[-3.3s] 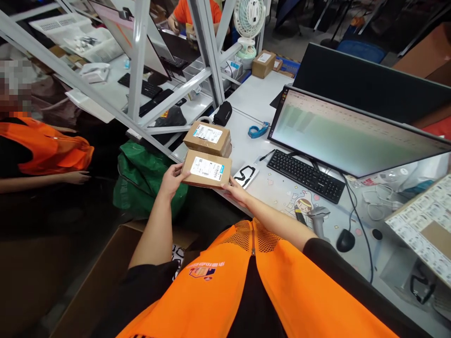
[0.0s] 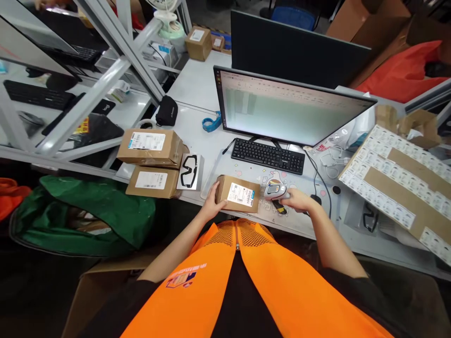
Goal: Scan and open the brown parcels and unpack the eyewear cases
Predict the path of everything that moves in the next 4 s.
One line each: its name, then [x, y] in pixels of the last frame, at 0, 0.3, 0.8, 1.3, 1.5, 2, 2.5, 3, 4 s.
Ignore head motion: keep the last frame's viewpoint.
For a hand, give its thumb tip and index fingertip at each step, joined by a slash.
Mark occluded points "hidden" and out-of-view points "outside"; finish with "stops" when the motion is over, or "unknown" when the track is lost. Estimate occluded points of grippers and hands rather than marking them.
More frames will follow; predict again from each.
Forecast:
brown parcel with white and blue label: [238, 194] [238, 194] [236, 195] [233, 197] [233, 197] [235, 198] [241, 199] [227, 198] [231, 199]
gray barcode scanner: hidden [276, 201] [290, 187] stops
yellow and black utility knife: [280, 207] [280, 207] [280, 207] [280, 207] [280, 207] [280, 207] [275, 203] [260, 213] [241, 198]
left hand: [225, 201]/[219, 182] [226, 201]/[219, 182] [221, 199]/[215, 183] [218, 194]/[212, 184] [218, 195]/[212, 185] [221, 192]/[211, 184] [223, 212]/[228, 182] [212, 214]/[206, 180] [221, 214]/[215, 184]

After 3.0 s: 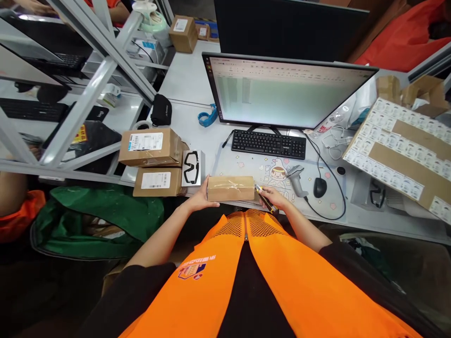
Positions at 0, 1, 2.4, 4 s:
yellow and black utility knife: [265, 199] [246, 186] hidden [285, 188]
left hand: [219, 206]/[209, 174] [227, 205]/[218, 177] [237, 196]/[241, 185] [204, 181]/[215, 178]
right hand: [255, 190]/[256, 192] [252, 187]/[249, 186] [250, 180]/[238, 175] [252, 196]/[241, 195]

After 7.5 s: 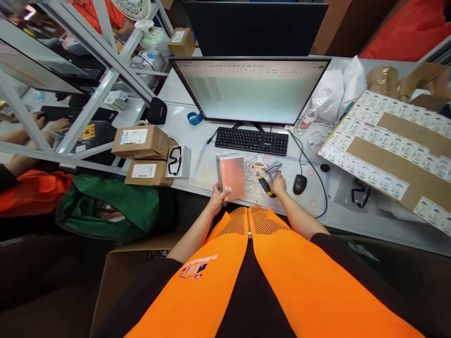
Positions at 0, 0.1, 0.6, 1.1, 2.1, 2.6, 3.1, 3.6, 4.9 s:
taped brown parcel with white and blue label: [140, 141] [140, 141] [140, 141] [140, 141] [139, 143] [165, 155] [193, 167] [222, 180] [228, 182]
gray barcode scanner: [273, 171] [274, 170] [254, 190] [271, 175] [272, 178] [266, 175] [267, 163] [267, 178] [276, 168]
silver eyewear box with glasses print: [231, 177] [225, 173] [224, 177] [205, 172] [170, 161] stops
left hand: [229, 186]/[227, 183] [227, 184]/[229, 183] [219, 179]/[236, 184] unknown
right hand: [269, 182]/[279, 171] [269, 182]/[277, 173] [260, 202]/[258, 199] [271, 183]/[274, 180] [269, 189]/[276, 180] [265, 165]/[274, 159] [264, 163]/[268, 157] [267, 187]/[272, 177] [275, 177]/[284, 170]

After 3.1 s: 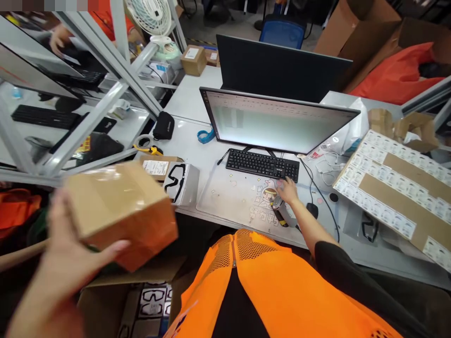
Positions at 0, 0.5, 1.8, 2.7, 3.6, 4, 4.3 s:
taped brown parcel with white and blue label: [207, 192] [238, 207] [241, 208] [230, 188] [236, 203] stops
gray barcode scanner: [279, 188] [279, 203] [290, 195] hidden [294, 203] stops
yellow and black utility knife: [278, 214] [278, 214] [278, 214] [278, 214] [267, 207] [272, 203] [255, 197]
right hand: [277, 187]/[279, 181] [279, 214]/[283, 202] [288, 203]/[295, 196] [276, 180]/[277, 175] [259, 198]/[257, 202] [265, 207]/[264, 211] [255, 199]/[248, 194]

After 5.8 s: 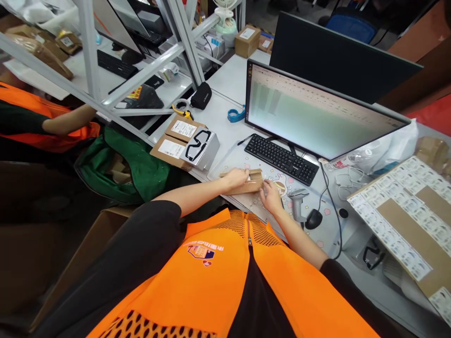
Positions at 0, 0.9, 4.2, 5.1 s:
yellow and black utility knife: [263, 191] hidden [281, 208] [281, 208]
left hand: [244, 176]/[247, 170] [245, 187]/[247, 186] unknown
right hand: [263, 190]/[261, 183] [248, 195]/[251, 193] unknown

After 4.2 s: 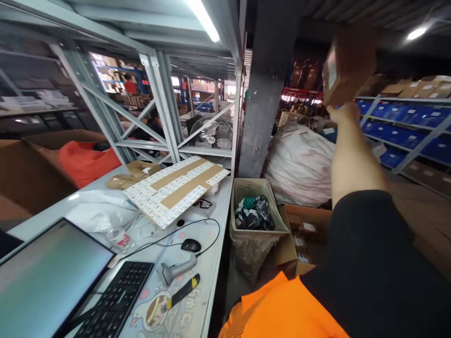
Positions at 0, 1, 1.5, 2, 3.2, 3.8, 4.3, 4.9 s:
gray barcode scanner: [173, 271] [173, 271] [173, 271] [173, 271] [165, 280] [178, 273] [169, 293] [169, 293]

